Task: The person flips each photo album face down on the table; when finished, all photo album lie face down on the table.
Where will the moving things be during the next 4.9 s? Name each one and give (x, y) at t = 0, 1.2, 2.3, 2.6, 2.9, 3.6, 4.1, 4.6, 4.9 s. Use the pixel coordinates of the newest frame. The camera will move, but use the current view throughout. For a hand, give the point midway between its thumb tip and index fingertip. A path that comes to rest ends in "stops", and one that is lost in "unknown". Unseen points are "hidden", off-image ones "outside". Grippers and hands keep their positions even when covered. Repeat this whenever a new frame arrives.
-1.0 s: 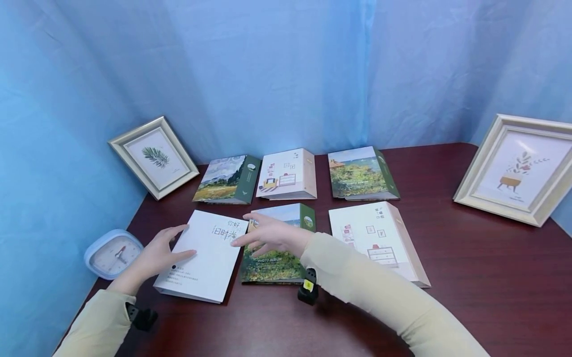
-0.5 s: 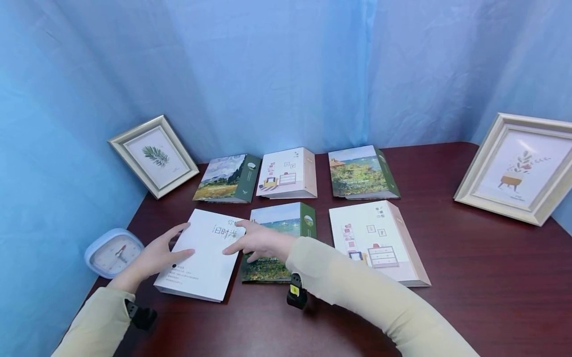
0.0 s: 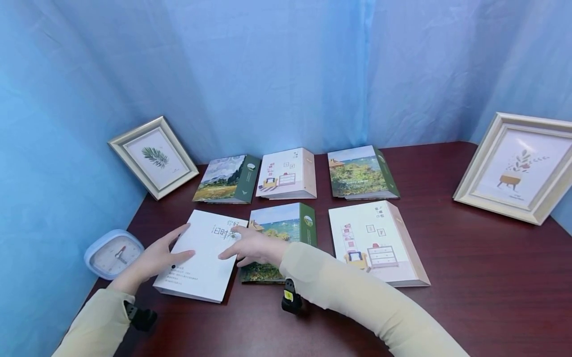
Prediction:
white photo album with handwritten-style text: (201, 255) (197, 253) (186, 247) (186, 246) (187, 245) (194, 245) (200, 241) (207, 244) (209, 245)
left hand: (199, 237) (192, 230) (180, 220) (183, 219) (186, 220) (194, 225) (204, 231) (215, 236) (222, 240)
right hand: (230, 241) (231, 238) (217, 240) (211, 231) (210, 225) (218, 217) (224, 218) (230, 222) (236, 226)

